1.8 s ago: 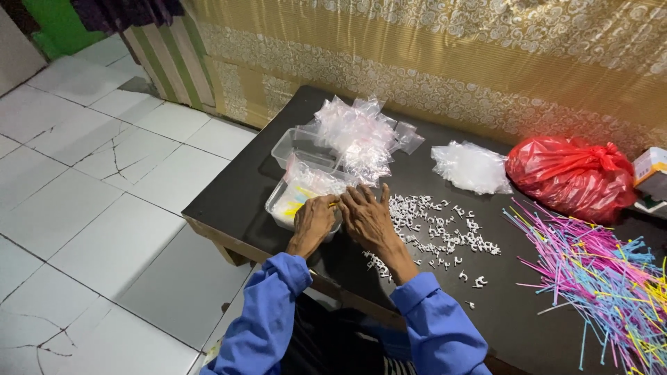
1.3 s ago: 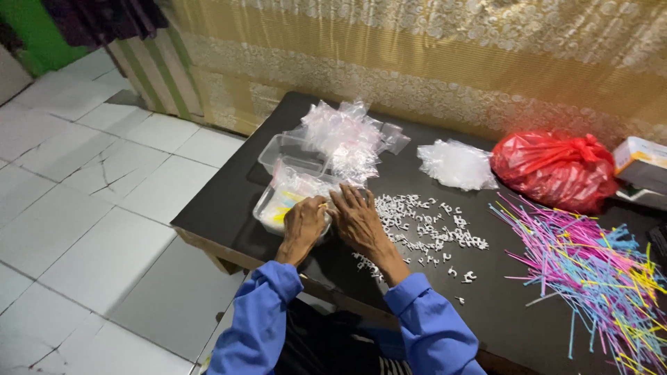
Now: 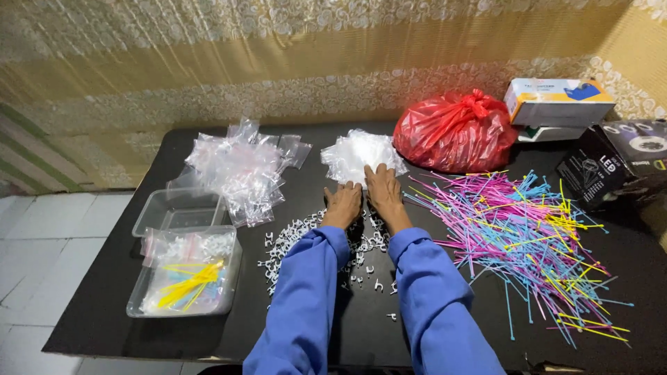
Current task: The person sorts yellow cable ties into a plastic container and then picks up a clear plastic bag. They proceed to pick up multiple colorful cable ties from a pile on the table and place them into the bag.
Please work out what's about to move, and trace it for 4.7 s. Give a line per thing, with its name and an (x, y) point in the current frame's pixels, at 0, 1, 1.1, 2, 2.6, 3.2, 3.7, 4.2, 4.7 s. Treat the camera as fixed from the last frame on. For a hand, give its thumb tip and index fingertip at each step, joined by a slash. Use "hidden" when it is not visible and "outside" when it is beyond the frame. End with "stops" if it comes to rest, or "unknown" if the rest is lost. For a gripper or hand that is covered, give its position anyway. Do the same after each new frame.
small clear plastic bag: hidden (375, 144) (377, 149) (396, 216) (402, 229) (394, 248) (411, 258) (412, 271) (412, 272)
left hand: (356, 196)/(357, 191) (358, 164)/(336, 136) (366, 161)/(342, 137) (382, 235)/(381, 229) (419, 237)/(407, 228) (413, 256)/(407, 251) (394, 259)/(399, 248) (390, 272)/(406, 279) (381, 276)/(398, 288)
right hand: (365, 179)/(367, 169) (394, 153)/(388, 158) (397, 160)/(389, 166) (417, 218)/(413, 214) (413, 241)/(402, 244) (401, 260)/(384, 264) (411, 265)/(406, 267) (429, 277)/(410, 263) (430, 293)/(418, 292)

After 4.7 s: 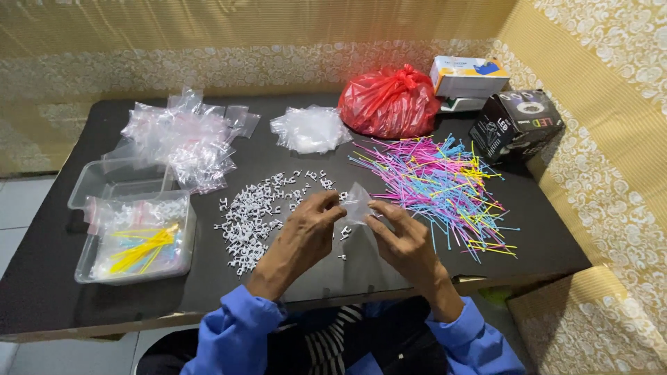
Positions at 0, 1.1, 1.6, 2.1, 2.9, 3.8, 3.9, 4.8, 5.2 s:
small clear plastic bag: (355, 205) (352, 227) (353, 229) (350, 228) (362, 215) (360, 212) (361, 213) (360, 218) (358, 218)
left hand: (330, 211)/(344, 220) (341, 232)/(341, 235) (343, 232)/(344, 235) (345, 236)/(342, 240) (349, 224)/(346, 227) (350, 223)/(346, 218) (350, 224)/(347, 218) (350, 229)/(346, 225) (347, 229)/(346, 231)
right hand: (369, 220)/(360, 219) (372, 231)/(360, 231) (366, 234)/(362, 238) (364, 237)/(360, 240) (385, 220)/(381, 212) (442, 178)/(436, 180) (438, 182)/(429, 186) (425, 190)/(427, 187) (423, 183)/(421, 183)

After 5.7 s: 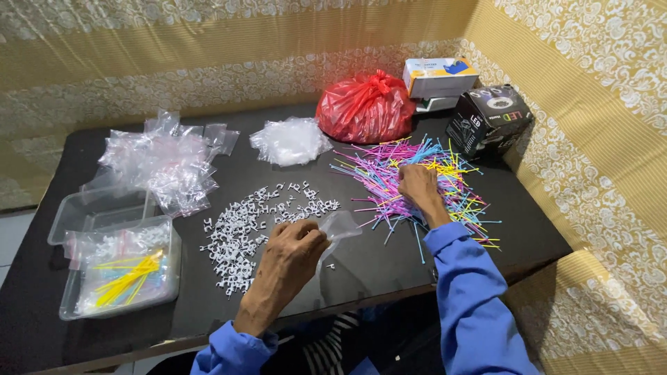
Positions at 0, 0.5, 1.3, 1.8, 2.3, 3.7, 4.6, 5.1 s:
pink cable tie: hidden hidden hidden hidden hidden (411, 185) (400, 189) (342, 241)
right hand: (402, 180)/(399, 179) (424, 159)/(427, 153) (431, 159)/(433, 154) (424, 174)/(422, 168) (409, 165)/(409, 168) (405, 185)/(406, 181) (387, 198)/(392, 190) (351, 227)/(342, 222)

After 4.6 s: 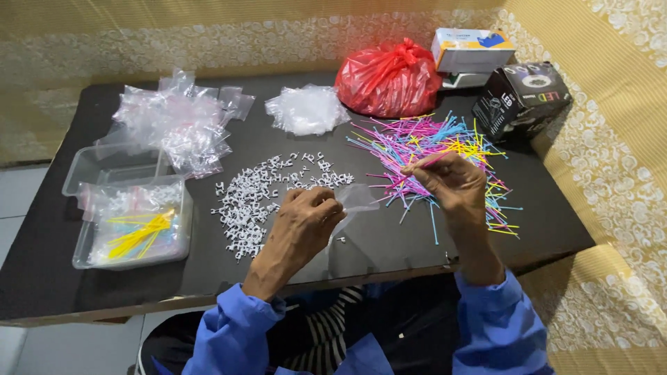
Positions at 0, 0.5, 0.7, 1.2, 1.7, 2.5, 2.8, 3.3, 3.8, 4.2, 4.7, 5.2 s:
small clear plastic bag: (353, 203) (350, 213) (352, 213) (348, 212) (348, 215) (357, 216) (361, 215) (359, 216) (356, 217) (353, 216) stops
pink cable tie: (425, 162) (359, 213) (353, 217) (345, 219) (345, 223) (353, 223) (357, 221) (358, 221) (354, 223) (350, 222) stops
right hand: (410, 172)/(417, 164) (369, 200)/(361, 193) (369, 200)/(362, 196) (417, 184)/(416, 181) (429, 182)/(426, 176) (441, 180)/(434, 173) (443, 181)/(438, 174) (438, 185)/(433, 181) (422, 197)/(414, 192) (432, 176)/(431, 161) (426, 190)/(420, 188) (423, 172)/(423, 169)

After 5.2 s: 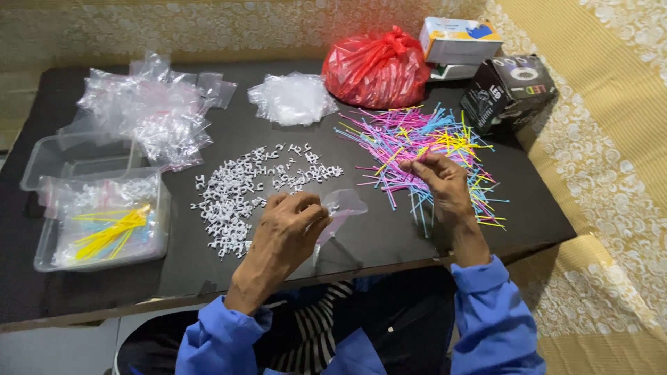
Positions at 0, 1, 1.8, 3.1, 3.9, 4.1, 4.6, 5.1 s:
pink cable tie: (418, 158) (339, 214) hidden hidden hidden hidden hidden hidden
magenta cable tie: hidden hidden hidden hidden hidden hidden (419, 153) (358, 194)
right hand: (414, 165)/(413, 162) (353, 203)/(346, 201) (417, 183)/(417, 180) (406, 166)/(401, 161) (400, 168)/(397, 166) (399, 168)/(396, 167) (417, 150)/(417, 141) (359, 199)/(359, 188)

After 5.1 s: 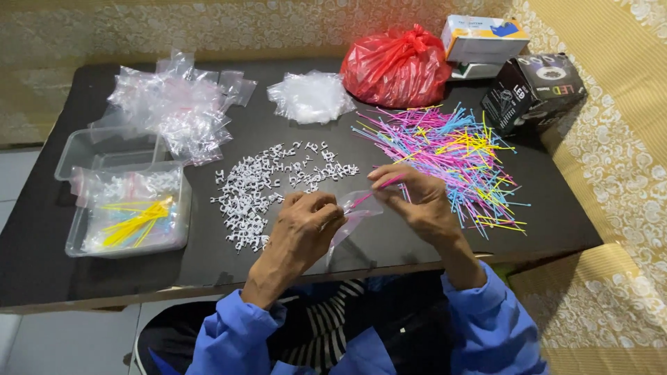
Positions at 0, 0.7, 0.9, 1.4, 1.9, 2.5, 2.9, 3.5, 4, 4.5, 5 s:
magenta cable tie: (373, 191) (343, 209) stops
magenta cable tie: hidden hidden hidden hidden hidden hidden hidden hidden hidden (456, 183) (426, 183)
right hand: (374, 196)/(374, 186) (430, 189)/(422, 180) (419, 186)/(418, 181) (431, 169)/(427, 164) (450, 159)/(442, 152) (437, 174)/(428, 161) (435, 179)/(433, 175) (429, 190)/(437, 187) (467, 179)/(468, 177) (456, 186)/(449, 181) (415, 195)/(415, 186)

